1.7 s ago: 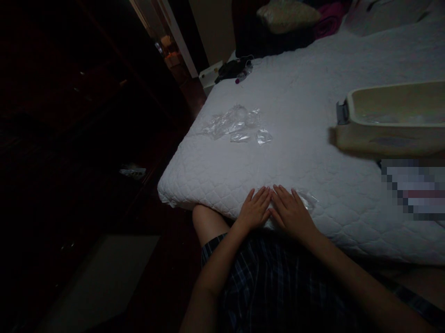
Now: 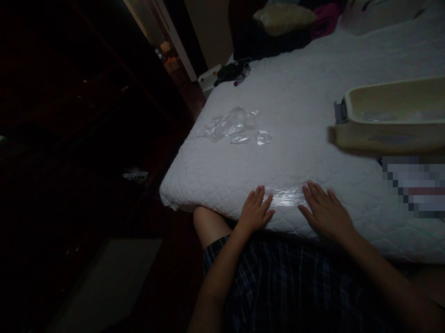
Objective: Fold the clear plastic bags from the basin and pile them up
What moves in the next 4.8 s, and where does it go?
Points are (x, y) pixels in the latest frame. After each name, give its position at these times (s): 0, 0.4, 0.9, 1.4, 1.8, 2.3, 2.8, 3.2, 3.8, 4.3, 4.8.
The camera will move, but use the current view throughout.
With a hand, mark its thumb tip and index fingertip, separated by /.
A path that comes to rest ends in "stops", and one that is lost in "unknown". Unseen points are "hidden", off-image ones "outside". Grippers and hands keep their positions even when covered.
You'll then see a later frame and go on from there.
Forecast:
clear plastic bag: (286, 196) (287, 194) (289, 190) (288, 189) (283, 187) (287, 190) (286, 189) (283, 188) stops
left hand: (273, 212)/(272, 195) (273, 211)/(268, 193) (273, 209)/(266, 192) (271, 210)/(270, 197) (272, 211)/(273, 199) (268, 197)/(275, 190) (271, 197)/(276, 189) (271, 196)/(278, 191) (271, 196)/(279, 188) (273, 192)/(277, 186) (274, 192)/(276, 187)
right hand: (301, 206)/(303, 184) (303, 203)/(309, 182) (301, 214)/(292, 201) (296, 203)/(293, 195) (291, 189)/(287, 182) (296, 190)/(287, 182) (300, 195)/(293, 185) (296, 193)/(285, 185) (298, 197)/(285, 186) (297, 194)/(285, 185) (294, 193)/(286, 188)

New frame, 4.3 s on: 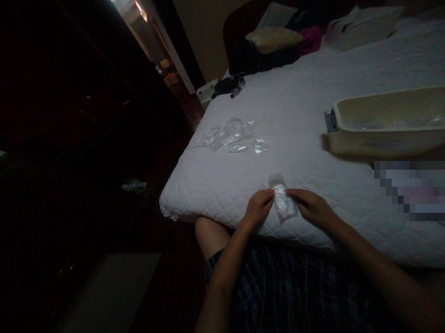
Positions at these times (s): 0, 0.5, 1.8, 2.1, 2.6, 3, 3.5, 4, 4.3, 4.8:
clear plastic bag: (282, 198) (281, 197) (287, 192) (286, 192) (285, 193) (283, 192) (284, 190) (288, 189) stops
left hand: (273, 200)/(277, 194) (274, 199)/(275, 195) (279, 192)/(279, 188) (278, 192)/(275, 182) (277, 193)/(273, 181) (277, 193)/(277, 183) (283, 199)/(283, 190) (286, 198)/(288, 190) (286, 197)/(288, 190) (286, 198)/(285, 188)
right hand: (296, 200)/(284, 192) (293, 200)/(285, 195) (293, 193)/(292, 189) (293, 193)/(293, 184) (293, 195)/(288, 191) (290, 195)/(285, 188) (291, 195)/(285, 189) (294, 195)/(287, 188) (297, 193)/(292, 187) (300, 195)/(298, 183)

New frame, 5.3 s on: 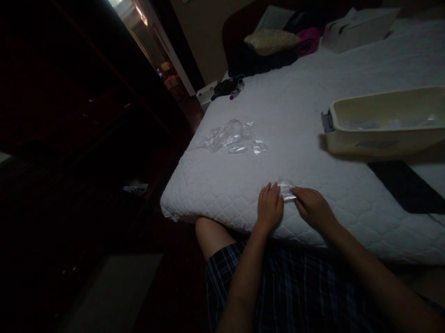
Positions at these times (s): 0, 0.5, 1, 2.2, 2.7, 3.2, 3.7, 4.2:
clear plastic bag: (286, 191) (293, 194) (291, 194) (291, 196) (291, 195) (292, 196) (292, 196) (310, 193)
left hand: (281, 197)/(282, 188) (286, 200)/(290, 197) (281, 199)/(285, 196) (282, 198)/(282, 196) (281, 198)/(281, 196) (281, 198)/(281, 196) (282, 197)/(282, 196) (295, 196)/(298, 195)
right hand: (295, 199)/(289, 191) (303, 199)/(296, 194) (302, 199)/(298, 191) (402, 189)/(404, 188) (410, 191)/(405, 195) (377, 176)/(399, 158) (409, 173)/(416, 160) (326, 198)/(324, 181)

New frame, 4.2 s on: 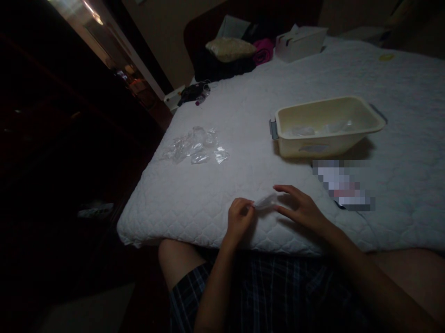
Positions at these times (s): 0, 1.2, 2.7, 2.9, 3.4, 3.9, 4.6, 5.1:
clear plastic bag: (264, 201) (297, 191) hidden (333, 134) (347, 114) (339, 134) (328, 140) (324, 142)
left hand: (251, 206)/(254, 205) (287, 193)/(284, 190) (279, 194)/(285, 186) stops
right hand: (275, 206)/(273, 189) (307, 184)/(307, 183) unknown

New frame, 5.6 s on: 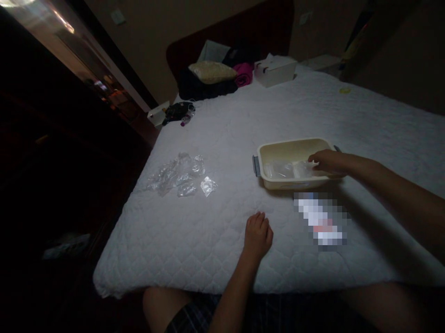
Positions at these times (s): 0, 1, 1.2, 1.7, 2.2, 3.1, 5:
clear plastic bag: (209, 186) (209, 186) (209, 186) (209, 186) (211, 188) (231, 228) (225, 234)
left hand: (267, 227)/(270, 221) (213, 236)/(212, 227) (202, 233)/(200, 225) (202, 233)/(201, 226) (202, 233)/(202, 227) (201, 234)/(202, 228) (203, 220)/(208, 226)

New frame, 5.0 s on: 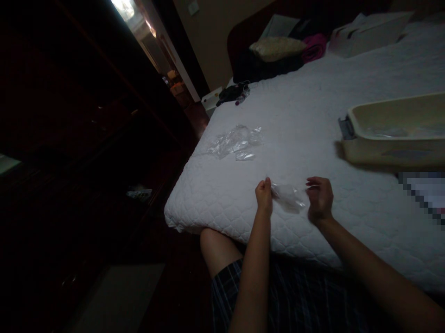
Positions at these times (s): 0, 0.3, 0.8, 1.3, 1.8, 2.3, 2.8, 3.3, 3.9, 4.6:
clear plastic bag: (289, 198) (286, 197) (287, 188) (287, 188) (292, 195) (290, 195) (288, 195) (290, 189) (300, 187) (298, 195)
left hand: (267, 178)/(267, 189) (269, 179)/(268, 190) (271, 177)/(270, 188) (258, 176)/(271, 185) (284, 183)/(277, 180) (271, 177)/(270, 181) (269, 176)/(270, 181) (260, 176)/(268, 180) (260, 177)/(270, 179) (277, 181)/(276, 183)

